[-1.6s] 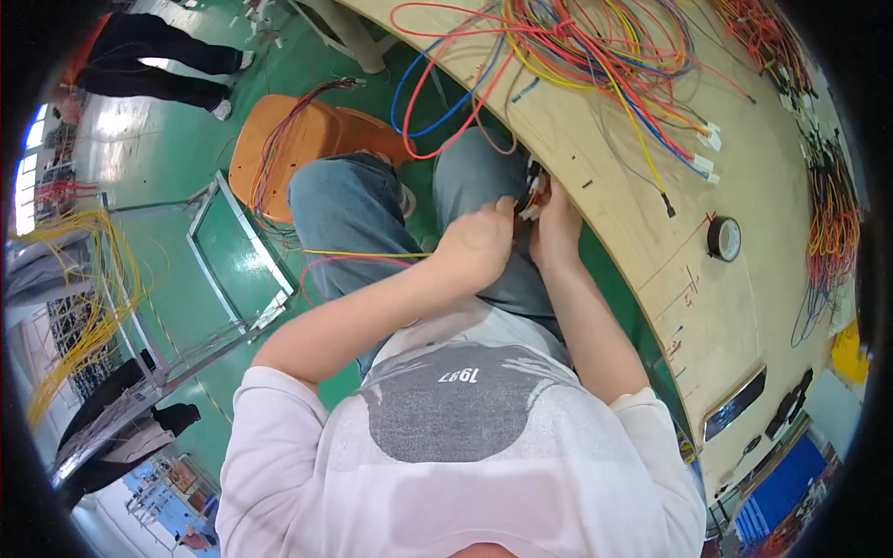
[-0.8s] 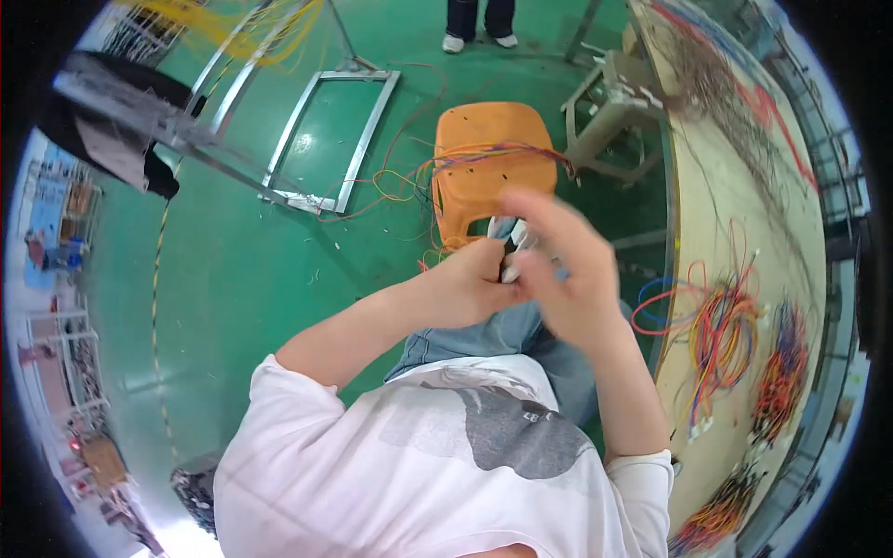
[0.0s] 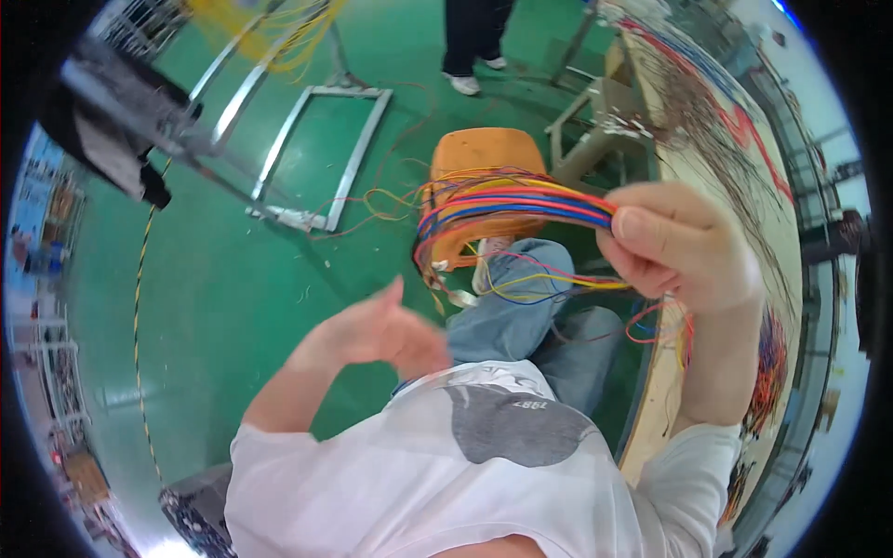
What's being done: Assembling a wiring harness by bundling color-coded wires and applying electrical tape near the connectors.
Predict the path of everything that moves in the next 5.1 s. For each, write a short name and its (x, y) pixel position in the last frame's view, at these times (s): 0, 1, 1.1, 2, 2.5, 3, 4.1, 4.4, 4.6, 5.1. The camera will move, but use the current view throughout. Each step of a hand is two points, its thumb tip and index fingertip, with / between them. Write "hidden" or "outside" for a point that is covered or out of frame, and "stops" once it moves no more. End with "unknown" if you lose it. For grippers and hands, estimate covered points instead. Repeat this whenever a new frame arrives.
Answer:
multicolored wire harness with black-taped end: (523, 204) (400, 176) (411, 135) (350, 236) (441, 218) (329, 222) (330, 187) (423, 186) (472, 218) (575, 263)
left hand: (405, 285)/(424, 317) (194, 112)/(198, 128) (271, 92)/(295, 110) (283, 169)/(293, 188) (447, 183)/(449, 210) (269, 172)/(283, 191) (280, 143)/(298, 157) (422, 145)/(429, 168) (475, 174)/(467, 196) (568, 269)/(570, 238)
right hand: (611, 216)/(630, 275) (574, 289)/(582, 299) (550, 290)/(562, 292) (623, 269)/(633, 291) (481, 240)/(492, 243) (640, 252)/(644, 272) (601, 246)/(600, 255) (468, 205)/(480, 215) (541, 202)/(542, 204) (558, 225)/(553, 242)

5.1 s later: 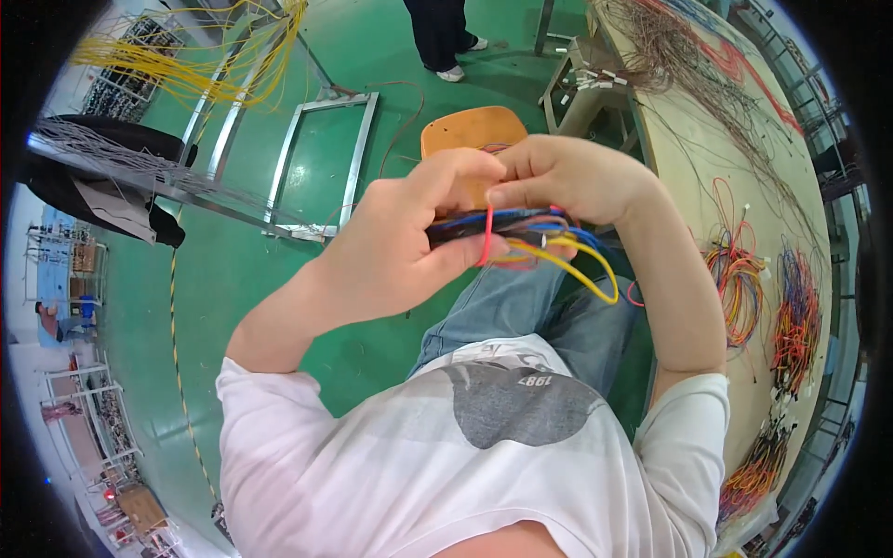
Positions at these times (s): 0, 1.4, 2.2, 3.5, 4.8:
multicolored wire harness with black-taped end: (509, 230) (496, 163) (509, 217) (547, 295) (726, 295)
left hand: (492, 238)/(487, 206) (494, 191)/(482, 168) (514, 210)/(497, 189) (553, 331)/(547, 332) (531, 190)/(527, 170)
right hand: (487, 195)/(494, 213) (505, 195)/(507, 195) (571, 197)/(576, 209) (656, 307)/(722, 263) (769, 476)/(782, 466)

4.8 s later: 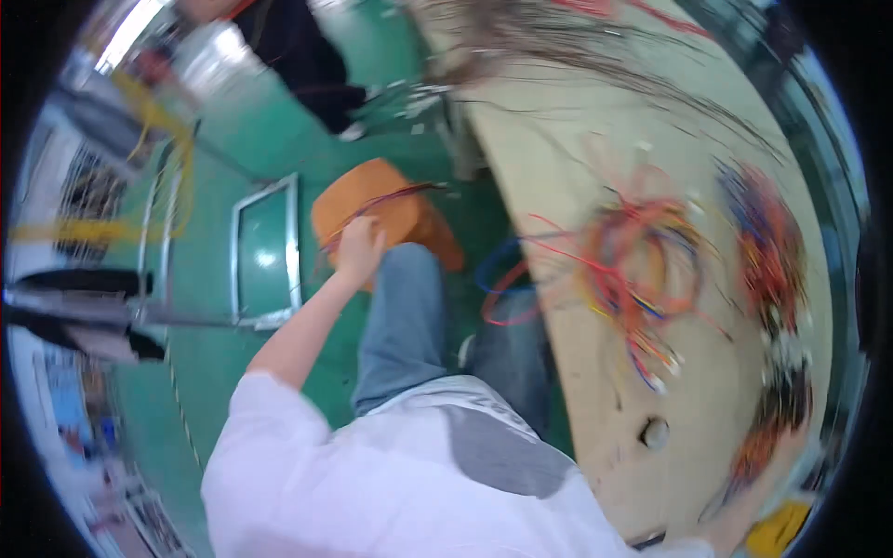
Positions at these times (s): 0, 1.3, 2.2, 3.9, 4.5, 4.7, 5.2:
multicolored wire bundle with white connectors: (370, 208) (449, 413) (472, 438) (451, 347) (507, 372) (525, 379) (569, 397)
left hand: (394, 236)/(386, 220) (415, 434)/(413, 432) (441, 460)/(449, 454) (472, 344)/(471, 350) (567, 343)/(564, 331) (563, 395)/(557, 381) (585, 411)/(592, 407)
right hand: (797, 422)/(811, 404) (551, 400)/(545, 370) (564, 438)/(555, 433) (538, 389)/(542, 383) (597, 396)/(604, 381) (575, 342)/(580, 328) (630, 441)/(652, 425)

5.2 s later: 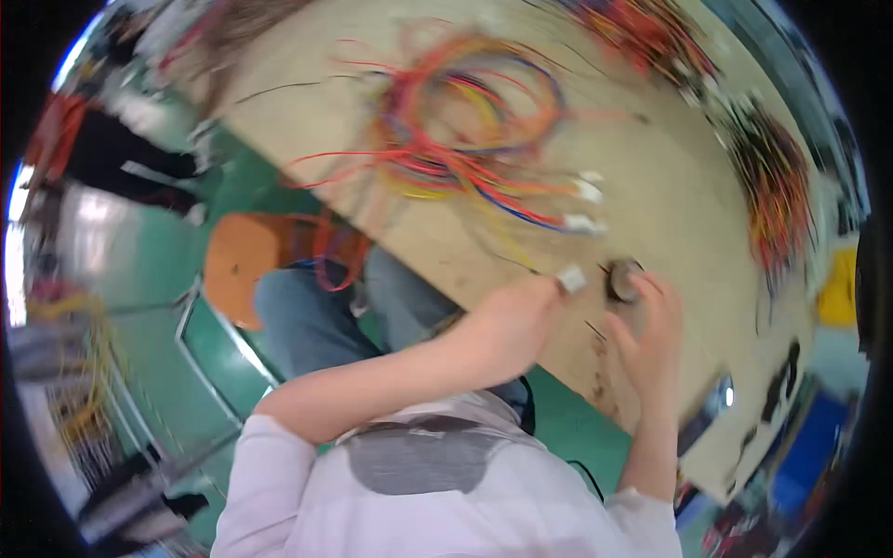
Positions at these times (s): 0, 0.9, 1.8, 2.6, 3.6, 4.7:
multicolored wire bundle with white connectors: (516, 310) (553, 313) (565, 321) (576, 312) (587, 321) (451, 366)
roll of black electrical tape: (624, 280) (586, 313) (605, 345) (604, 344) (613, 350) hidden
left hand: (543, 314)/(551, 304) (568, 357)/(565, 320) (571, 308)/(572, 307) (576, 294)/(571, 288) (590, 304)/(587, 299) (468, 294)/(517, 336)
right hand: (625, 317)/(639, 284) (582, 364)/(590, 338) (595, 337)/(591, 343) (596, 316)/(592, 331) (616, 325)/(609, 336) (471, 344)/(471, 313)

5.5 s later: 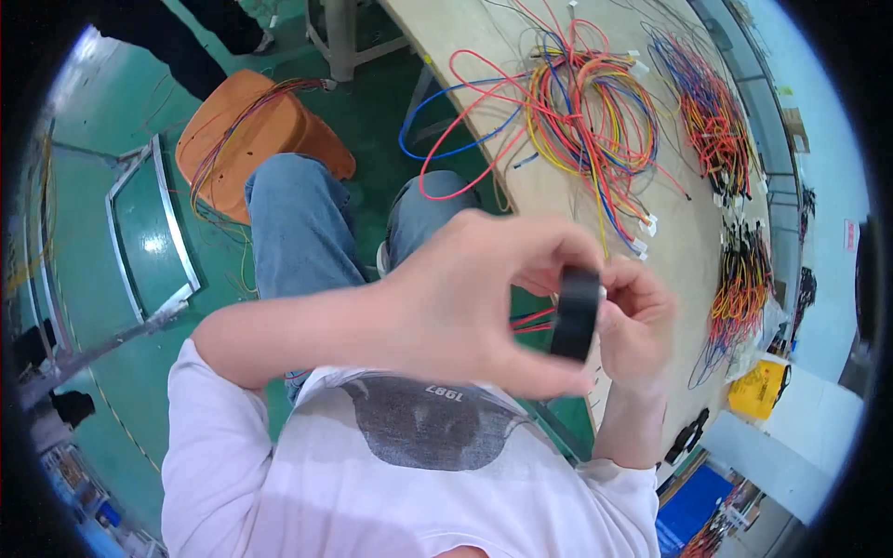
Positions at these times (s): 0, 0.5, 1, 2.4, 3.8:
multicolored wire bundle with white connectors: (537, 321) (420, 313) (417, 312) (483, 312) (492, 264)
roll of black electrical tape: (575, 314) (543, 358) (546, 348) (501, 345) hidden
left hand: (567, 382)/(585, 276) (546, 356)/(555, 326) (545, 345)/(551, 310) (532, 317)/(532, 294) (510, 264)/(503, 211)
right hand: (584, 306)/(592, 282) (580, 272)/(578, 254) (567, 251)/(566, 240) (563, 292)/(572, 275) (518, 229)/(524, 229)

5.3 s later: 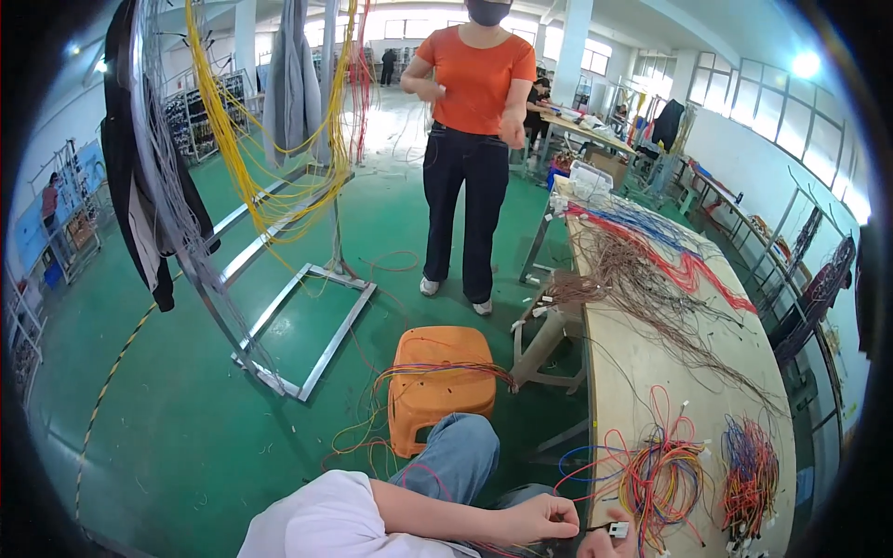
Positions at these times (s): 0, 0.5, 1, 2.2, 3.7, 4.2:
roll of black electrical tape: hidden hidden hidden (563, 522) (545, 525) (542, 510)
left hand: (577, 532)/(572, 532) (581, 515)/(578, 527) (573, 530)/(570, 522) (563, 543)/(576, 515) (543, 538)/(556, 513) (542, 514)/(562, 502)
right hand: (599, 526)/(606, 513) (591, 526)/(586, 526) (596, 520)/(592, 525) (583, 521)/(579, 524) (559, 525)/(563, 528) (577, 527)/(578, 537)

